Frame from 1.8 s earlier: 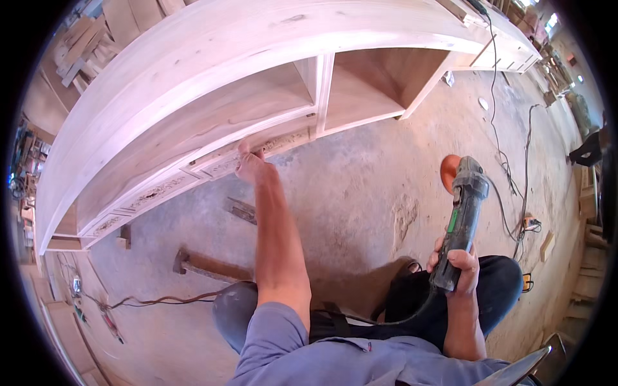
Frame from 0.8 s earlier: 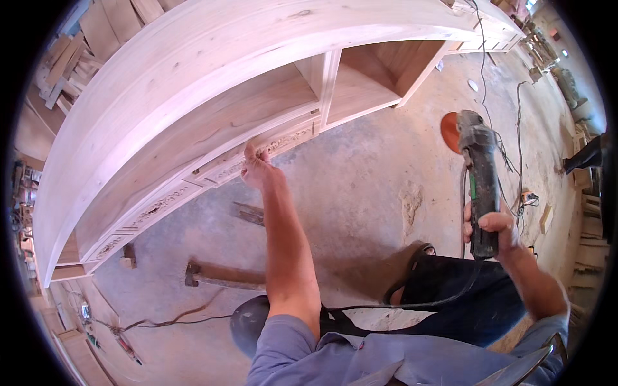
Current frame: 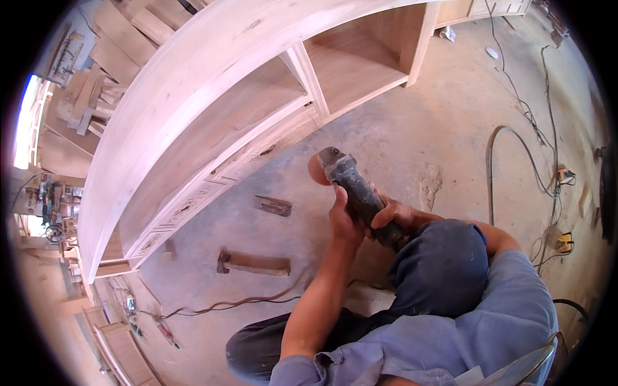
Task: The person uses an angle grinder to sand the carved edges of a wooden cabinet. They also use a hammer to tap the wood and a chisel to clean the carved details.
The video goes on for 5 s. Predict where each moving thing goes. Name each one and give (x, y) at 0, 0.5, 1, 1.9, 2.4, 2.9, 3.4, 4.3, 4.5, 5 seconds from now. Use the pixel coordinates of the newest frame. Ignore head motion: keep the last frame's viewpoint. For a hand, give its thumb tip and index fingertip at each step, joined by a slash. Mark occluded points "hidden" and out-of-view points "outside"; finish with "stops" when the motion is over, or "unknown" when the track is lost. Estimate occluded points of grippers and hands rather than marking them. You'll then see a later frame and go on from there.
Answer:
angle grinder with orange sanding disc: (357, 191) (414, 163) (429, 160) hidden hidden hidden (380, 153) stops
left hand: (334, 187)/(361, 181) (329, 183)/(331, 182) (159, 168)/(129, 151) (153, 174)/(146, 160) (142, 161)/(134, 142) (118, 120)/(116, 102) (113, 109)/(109, 103) (120, 128)/(114, 123) (128, 130)/(126, 109) (141, 152)/(137, 137)
right hand: (377, 226)/(361, 216) (409, 196)/(415, 172) (425, 199)/(421, 179) (267, 81)/(260, 48) (238, 32)/(251, 31) (271, 20)/(263, 1) (373, 165)/(383, 151) (292, 18)/outside (259, 22)/outside (270, 122)/(281, 83)

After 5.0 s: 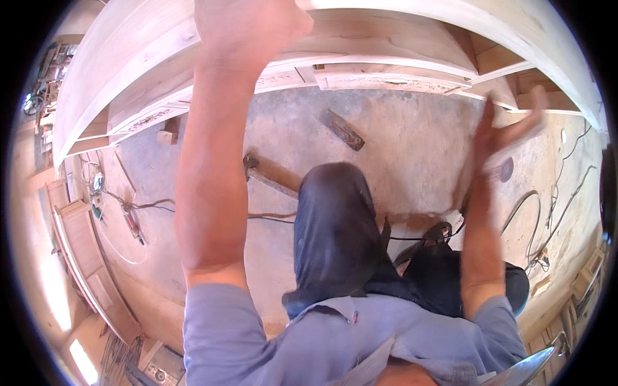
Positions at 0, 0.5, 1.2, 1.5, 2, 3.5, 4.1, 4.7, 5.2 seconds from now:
wooden-handled hammer: (270, 180) (270, 182) (477, 142) (474, 135) (482, 125) (432, 203) stops
carved wooden drawer: (391, 80) (391, 80) (397, 86) (398, 88) (390, 85) (397, 49) stops
left hand: outside (253, 2)/outside (396, 75)/(381, 76) (394, 71)/(379, 77) (395, 73)/(365, 81) (254, 13)/outside outside outside outside
right hand: (474, 93)/(517, 87) (305, 197)/(306, 193) (478, 174)/(489, 158) (477, 164)/(494, 131) (480, 165)/(502, 133) (499, 48)/(531, 32) unknown

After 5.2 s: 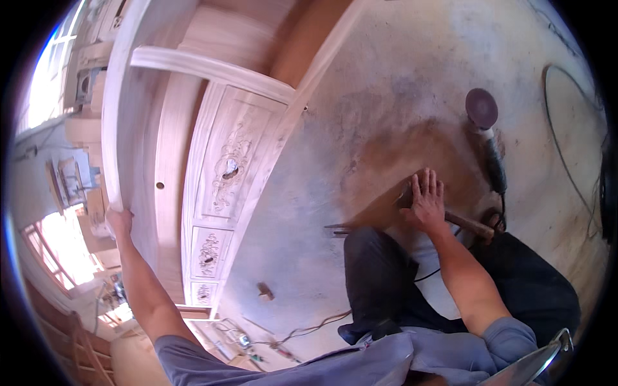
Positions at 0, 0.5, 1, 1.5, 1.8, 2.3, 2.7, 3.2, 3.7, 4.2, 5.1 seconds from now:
wooden-handled hammer: (450, 216) (450, 216) (450, 216) (450, 216) (450, 216) (441, 204) (403, 241) (374, 248) stops
carved wooden drawer: (233, 164) (233, 164) (233, 164) (233, 164) (233, 164) (233, 164) (233, 164) (233, 164) (264, 189) (261, 177) (284, 202)
left hand: (125, 215)/(119, 207) (123, 213)/(120, 211) (129, 212)/(123, 206) (131, 197)/(127, 192) (127, 204)/(124, 200) (123, 203)/(125, 203) (119, 216)/(119, 214) (138, 233)/(123, 214) (125, 220)/(122, 207) (124, 218)/(123, 207) (126, 231)/(121, 226)
right hand: (403, 211)/(416, 176) (408, 213)/(419, 177) (410, 211)/(420, 178) (417, 205)/(426, 170) (419, 204)/(425, 170) (457, 213)/(457, 194) (416, 202)/(419, 186) (283, 186)/(292, 176) (270, 173)/(271, 167) (273, 185)/(269, 171) (512, 111)/(509, 92)

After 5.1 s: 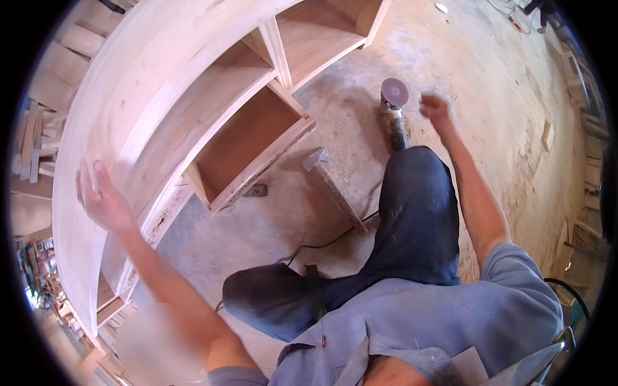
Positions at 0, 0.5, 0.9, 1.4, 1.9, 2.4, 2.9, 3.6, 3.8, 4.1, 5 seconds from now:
angle grinder with orange sanding disc: (394, 118) (400, 127) (362, 127) (313, 201) (280, 222) (265, 223) (314, 186) (330, 176) (321, 182) (313, 185) (293, 192)
left hand: (105, 159)/(90, 158) (380, 183)/(370, 175) (396, 157)/(391, 131) (269, 218)/(315, 189) (252, 230)/(280, 217) (261, 218)/(272, 214) (325, 180)/(331, 182) (340, 175)/(341, 171) (338, 178)/(339, 173) (330, 182)/(334, 176) (300, 189)/(306, 188)
right hand: (421, 114)/(422, 104) (406, 152)/(401, 147) (416, 189)/(390, 165) (354, 263)/(326, 237) (309, 272)/(290, 249) (287, 263)/(278, 245) (335, 233)/(323, 197) (346, 224)/(335, 207) (347, 226)/(335, 208) (343, 230)/(333, 213) (316, 238)/(305, 212)

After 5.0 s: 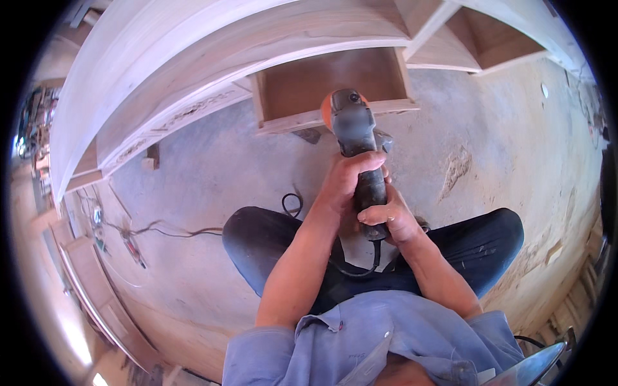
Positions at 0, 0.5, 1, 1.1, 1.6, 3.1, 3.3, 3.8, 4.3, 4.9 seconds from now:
angle grinder with orange sanding disc: (359, 154) (318, 165) (304, 170) (328, 167) (394, 161) (465, 155) (449, 173) (433, 157) (428, 160) (428, 160)
left hand: (377, 156)/(379, 158) (336, 161)/(342, 164) (312, 166)/(320, 165) (340, 163)/(344, 163) (410, 164)/(408, 164) (480, 159)/(474, 160) (458, 162)/(452, 167) (438, 140)/(430, 145) (432, 142)/(425, 147) (434, 145)/(424, 148)
right hand: (363, 215)/(359, 182) (332, 221)/(327, 190) (318, 225)/(313, 195) (337, 222)/(333, 192) (391, 218)/(386, 187) (466, 192)/(446, 178) (459, 181)/(442, 183) (446, 160)/(432, 170) (440, 161)/(426, 169) (440, 162)/(427, 170)

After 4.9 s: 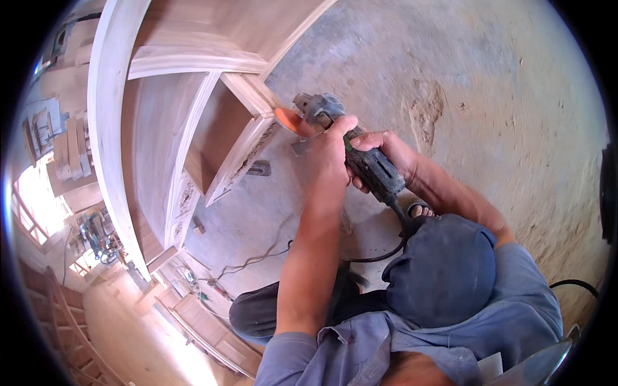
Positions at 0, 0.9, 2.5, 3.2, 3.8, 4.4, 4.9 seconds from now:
angle grinder with orange sanding disc: (348, 143) (342, 143) (361, 127) (346, 134) (419, 119) (388, 136) (256, 210)
carved wooden drawer: (232, 140) (232, 140) (232, 140) (232, 140) (226, 122) (215, 118) (215, 118)
left hand: (349, 118)/(350, 124) (344, 116)/(349, 125) (364, 102)/(364, 113) (310, 140)/(321, 136) (215, 148)/(213, 138) (301, 137)/(312, 133) (258, 202)/(273, 197)
right hand: (355, 140)/(344, 160) (352, 140)/(341, 162) (369, 121)/(358, 141) (374, 138)/(343, 151) (444, 144)/(407, 131) (402, 155)/(385, 151) (287, 221)/(299, 210)

